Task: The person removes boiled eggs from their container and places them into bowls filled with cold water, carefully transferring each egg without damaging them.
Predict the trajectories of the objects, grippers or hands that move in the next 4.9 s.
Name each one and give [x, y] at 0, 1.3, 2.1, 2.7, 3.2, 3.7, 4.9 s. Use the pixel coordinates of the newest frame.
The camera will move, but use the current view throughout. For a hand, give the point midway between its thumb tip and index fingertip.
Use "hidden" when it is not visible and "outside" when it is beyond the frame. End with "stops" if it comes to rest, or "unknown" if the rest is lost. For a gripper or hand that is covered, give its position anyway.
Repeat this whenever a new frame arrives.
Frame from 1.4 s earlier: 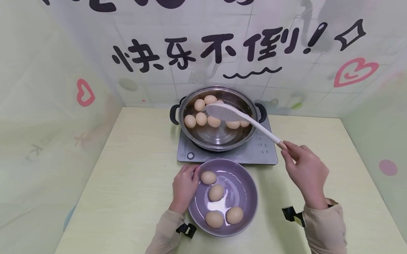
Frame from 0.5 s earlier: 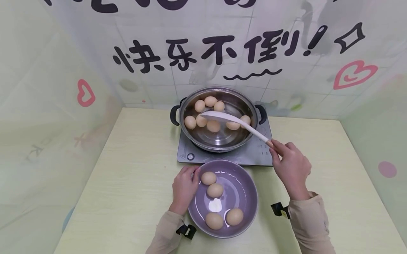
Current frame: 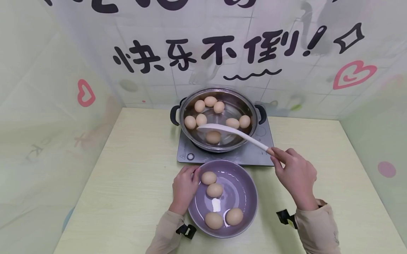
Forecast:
white slotted spoon with wooden handle: [238, 133] [238, 142] [236, 140] [243, 137] [254, 146] [264, 169] [258, 193]
brown egg: [214, 137] [211, 141] [208, 138] [214, 132] [223, 143] [231, 166] [227, 196]
right hand: [266, 153] [267, 161] [266, 160] [274, 160] [294, 174] [304, 194] [296, 214]

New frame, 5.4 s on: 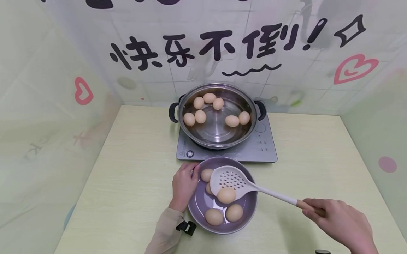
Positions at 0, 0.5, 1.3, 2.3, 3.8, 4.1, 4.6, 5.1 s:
white slotted spoon with wooden handle: [256, 188] [255, 182] [255, 149] [252, 116] [239, 135] [237, 136] [236, 137] [241, 137]
brown egg: [232, 121] [232, 121] [232, 121] [232, 121] [218, 140] [215, 139] stops
right hand: [295, 208] [295, 203] [298, 172] [283, 139] [274, 152] [270, 154] [268, 158] [271, 157]

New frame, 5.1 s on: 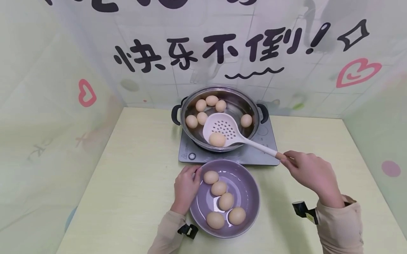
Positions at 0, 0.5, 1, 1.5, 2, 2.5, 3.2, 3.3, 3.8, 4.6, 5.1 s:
white slotted spoon with wooden handle: [244, 140] [252, 142] [261, 164] [256, 185] [247, 192] [247, 189] [249, 175] [250, 165] [261, 113] [261, 115] [260, 125]
brown egg: [218, 140] [225, 141] [231, 164] [227, 188] [220, 199] [221, 204] [208, 195] stops
brown egg: [246, 121] [246, 121] [246, 121] [246, 121] [246, 121] [246, 121] [246, 121] [246, 121] [246, 121] [246, 124] [242, 136]
right hand: [274, 161] [287, 166] [303, 189] [297, 207] [287, 210] [286, 207] [294, 196] [297, 189] [301, 139] [289, 127] [291, 138]

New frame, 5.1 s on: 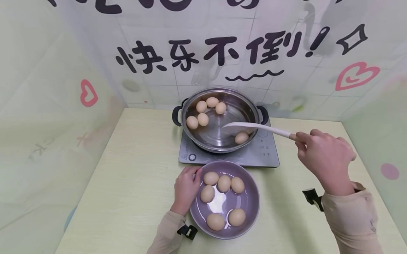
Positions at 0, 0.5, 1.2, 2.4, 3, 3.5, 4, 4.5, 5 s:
white slotted spoon with wooden handle: [260, 126] [249, 137] [241, 140] [235, 139] [248, 138] [264, 165] [264, 189] [259, 197] [255, 194]
brown egg: [242, 138] [223, 144] [213, 141] [207, 135] [219, 134] [230, 163] [230, 188] [226, 198] [224, 204]
right hand: [291, 139] [285, 151] [274, 157] [266, 156] [285, 161] [312, 191] [312, 217] [300, 220] [294, 214]

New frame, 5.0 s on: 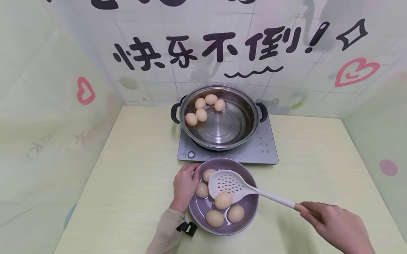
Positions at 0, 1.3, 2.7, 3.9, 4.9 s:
white slotted spoon with wooden handle: [254, 190] [254, 146] [231, 114] [231, 135] [235, 138]
brown egg: [223, 200] [217, 193] stops
brown egg: [202, 115] [202, 115] [203, 118] [207, 138] [209, 136]
right hand: [292, 210] [293, 175] [256, 132] [261, 153] [266, 159]

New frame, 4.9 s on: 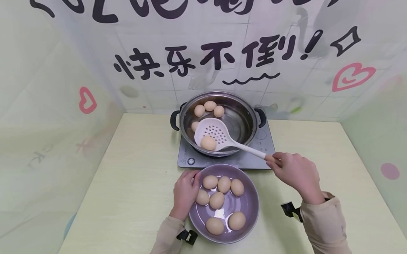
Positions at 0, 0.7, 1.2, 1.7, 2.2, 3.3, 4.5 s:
white slotted spoon with wooden handle: [234, 144] [247, 144] [265, 166] [267, 189] [264, 195] [263, 173] [225, 126]
brown egg: [209, 143] [220, 141] [235, 161] [236, 186] [235, 195] [231, 206] [231, 206]
right hand: [265, 165] [282, 170] [304, 196] [307, 217] [304, 220] [303, 200] [250, 150]

